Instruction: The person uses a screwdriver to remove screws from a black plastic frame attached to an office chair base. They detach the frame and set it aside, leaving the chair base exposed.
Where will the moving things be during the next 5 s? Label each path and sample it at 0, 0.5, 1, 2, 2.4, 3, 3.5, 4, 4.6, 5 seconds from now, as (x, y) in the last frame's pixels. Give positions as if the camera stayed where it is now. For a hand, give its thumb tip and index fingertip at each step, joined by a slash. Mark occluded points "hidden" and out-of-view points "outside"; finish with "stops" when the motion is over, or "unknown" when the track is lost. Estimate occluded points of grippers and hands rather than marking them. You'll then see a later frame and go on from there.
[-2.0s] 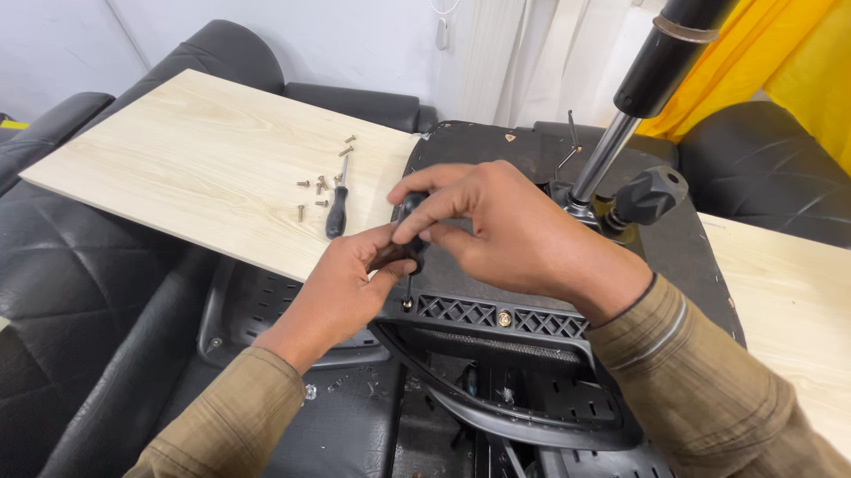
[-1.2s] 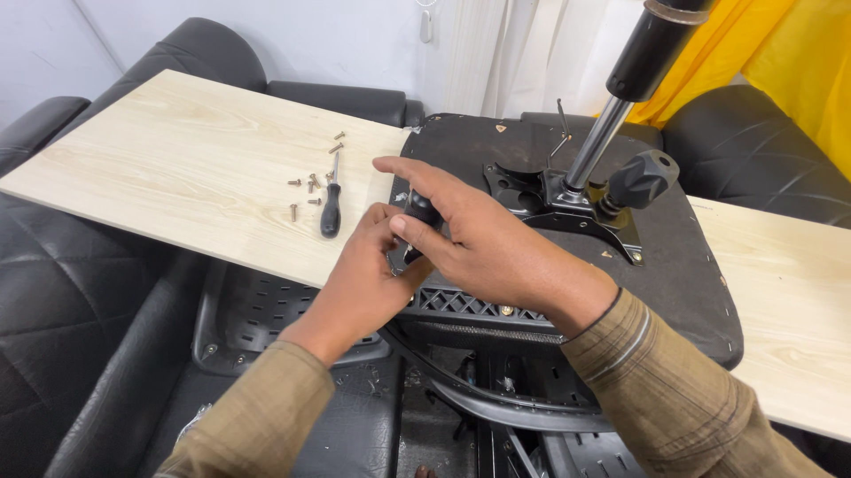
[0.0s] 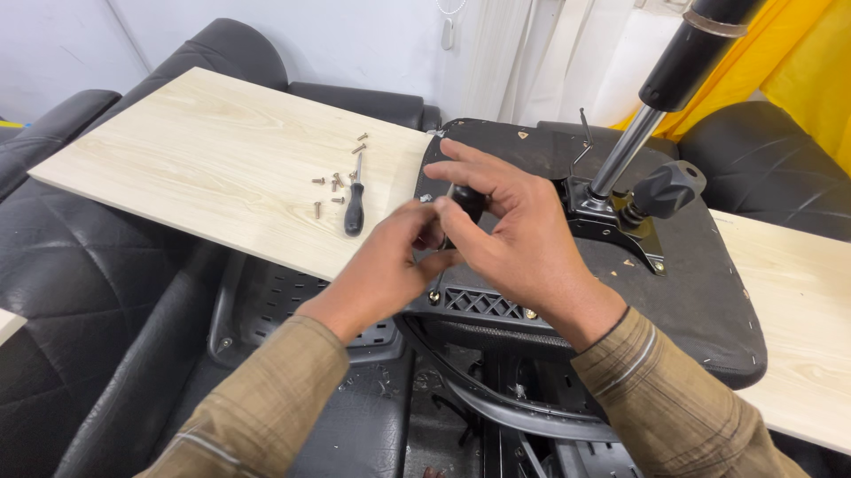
large black-handled screwdriver: (453, 228) (431, 226) (438, 223) (447, 215) (451, 216) (442, 220) (445, 221) (455, 218) (509, 216) (530, 232)
left hand: (454, 258)/(437, 240) (454, 251)/(425, 242) (460, 253)/(451, 226) (461, 248)/(434, 237) (458, 246)/(444, 233) (459, 244)/(439, 235) (461, 273)/(445, 239) (439, 301)/(425, 296) (434, 305)/(428, 289) (438, 302)/(424, 288)
right hand: (443, 205)/(431, 167) (425, 216)/(423, 159) (436, 214)/(429, 158) (446, 204)/(439, 138) (441, 204)/(435, 141) (438, 207)/(436, 138) (435, 215)/(439, 151) (446, 204)/(446, 139) (511, 207)/(538, 140) (535, 227)/(563, 168)

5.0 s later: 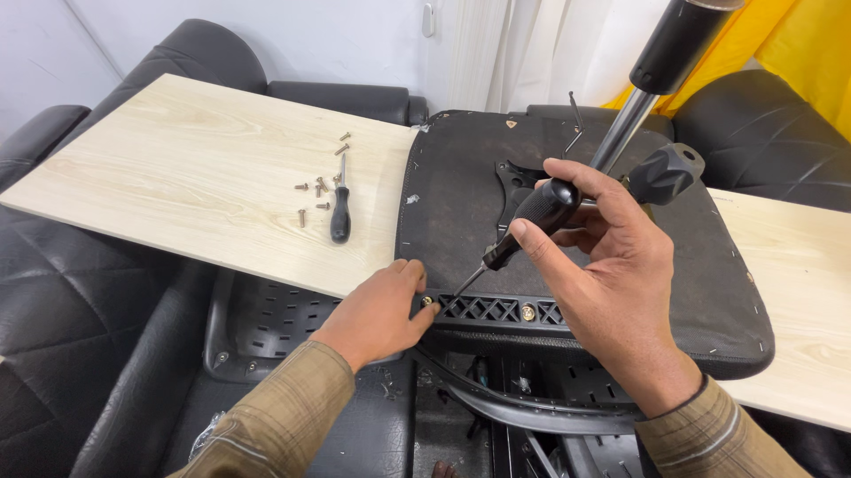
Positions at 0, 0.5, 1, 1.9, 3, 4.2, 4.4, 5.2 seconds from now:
large black-handled screwdriver: (517, 236) (524, 242) (559, 249) (541, 253) (534, 255) (608, 259) (589, 256) (584, 268)
right hand: (523, 231)/(547, 167) (527, 238)/(554, 175) (561, 243)/(595, 184) (543, 250)/(574, 191) (539, 255)/(571, 191) (612, 248)/(637, 184) (588, 246)/(602, 189) (590, 178)/(595, 234)

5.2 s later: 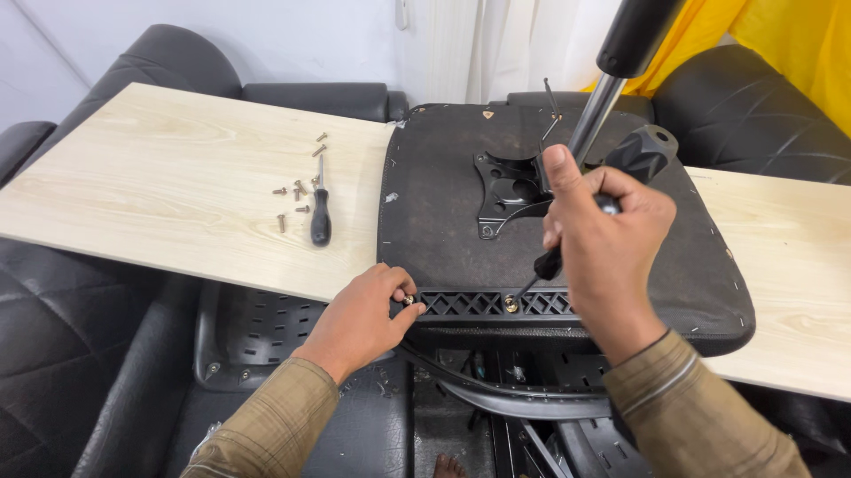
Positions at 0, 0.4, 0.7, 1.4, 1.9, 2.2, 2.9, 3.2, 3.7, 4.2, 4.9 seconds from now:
large black-handled screwdriver: (558, 252) (548, 229) (546, 229) (540, 238) (550, 243) (549, 235) (524, 233) (519, 187) (452, 234) (446, 240) (418, 216)
left hand: (420, 308)/(405, 301) (412, 305)/(409, 302) (417, 313)/(401, 290) (416, 308)/(399, 307) (415, 305)/(394, 305) (415, 306)/(406, 307) (415, 305)/(413, 292) (415, 305)/(407, 282) (423, 305)/(408, 290) (419, 303)/(416, 296) (418, 307)/(410, 302)
right hand: (559, 162)/(567, 218) (543, 146)/(552, 184) (530, 193)/(583, 205) (523, 214)/(543, 200) (543, 205)/(565, 185) (517, 191)/(572, 175) (497, 231)/(518, 202) (514, 168)/(546, 133) (442, 224)/(461, 185) (437, 231)/(454, 191) (391, 197)/(393, 135)

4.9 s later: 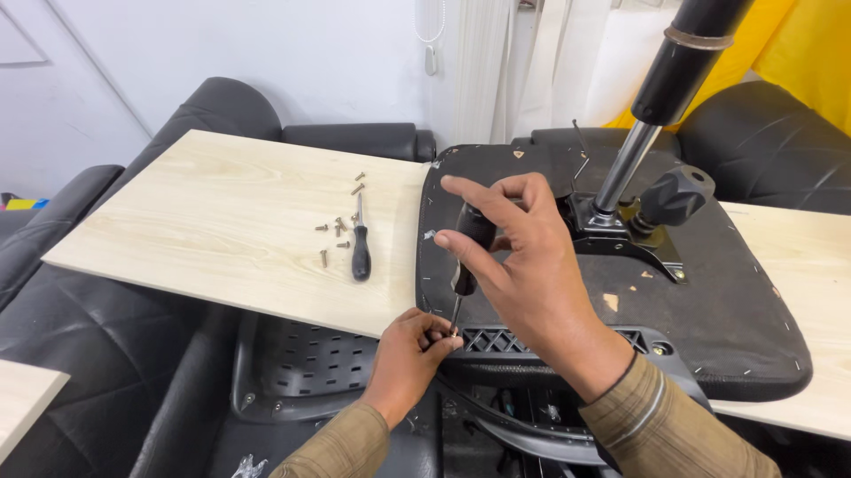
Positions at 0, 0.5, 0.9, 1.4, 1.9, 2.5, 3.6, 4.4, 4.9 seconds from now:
large black-handled screwdriver: (469, 260) (464, 265) (461, 265) (453, 272) (460, 254) (457, 256) (448, 249) (457, 253) (459, 258)
right hand: (444, 241)/(447, 184) (457, 252)/(454, 204) (449, 264)/(448, 206) (438, 259)/(435, 215) (440, 245)/(441, 188) (454, 244)/(443, 195) (443, 232)/(449, 188) (455, 229)/(459, 189) (454, 233)/(461, 192)

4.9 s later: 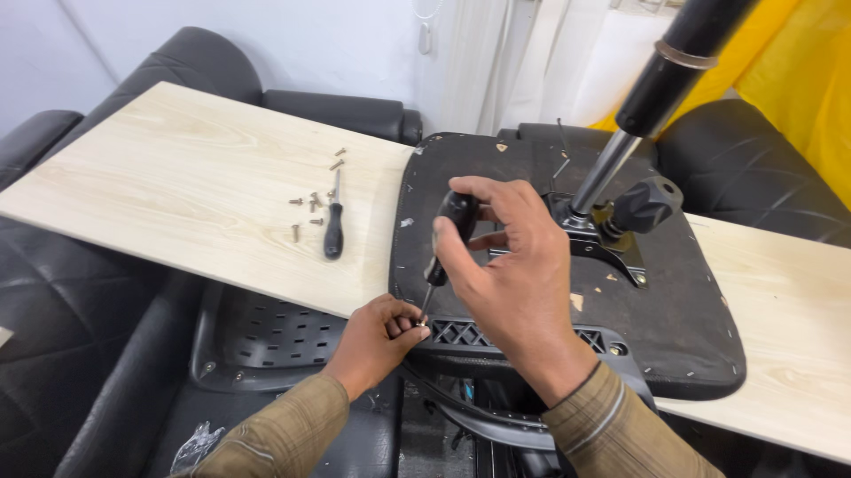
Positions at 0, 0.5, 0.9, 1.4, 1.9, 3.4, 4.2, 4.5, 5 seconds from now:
right hand: (442, 224)/(453, 183) (441, 230)/(444, 189) (430, 233)/(436, 189) (450, 225)/(459, 189) (464, 227)/(472, 187) (439, 229)/(457, 178) (444, 232)/(454, 184) (433, 237)/(469, 177) (439, 237)/(446, 184)

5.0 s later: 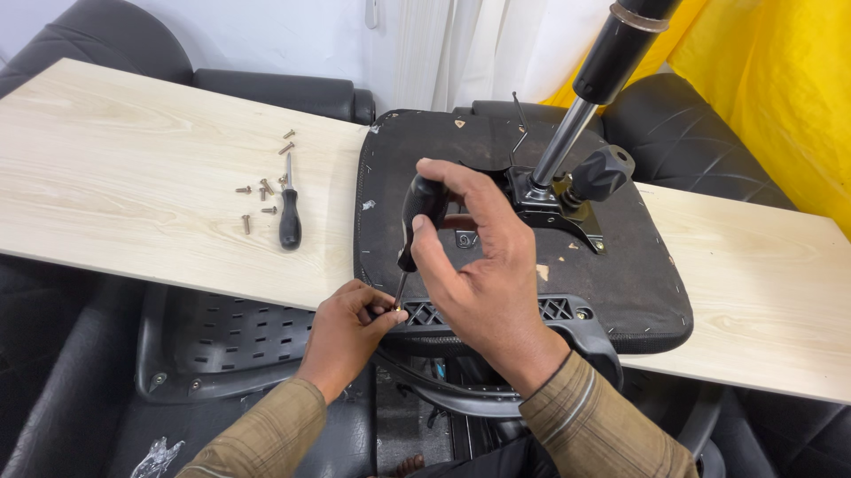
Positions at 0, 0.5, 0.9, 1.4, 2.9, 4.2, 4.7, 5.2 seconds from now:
large black-handled screwdriver: (416, 232) (413, 234) (414, 236) (428, 241) (485, 222) (560, 269) (539, 274) (532, 248)
brass screw: (396, 309) (393, 314) (389, 310) (392, 314) hidden (273, 221) stops
left hand: (403, 317)/(395, 310) (405, 299)/(412, 283) (404, 291)/(409, 283) (411, 291)/(423, 281) (306, 247)/(300, 234) (464, 318)/(462, 304) (489, 306)/(501, 278) (503, 293)/(503, 284)
right hand: (416, 221)/(421, 165) (425, 216)/(423, 168) (416, 217)/(420, 167) (408, 218)/(419, 160) (486, 218)/(542, 149) (555, 263)/(595, 220) (560, 187)/(552, 253) (528, 221)/(537, 191)

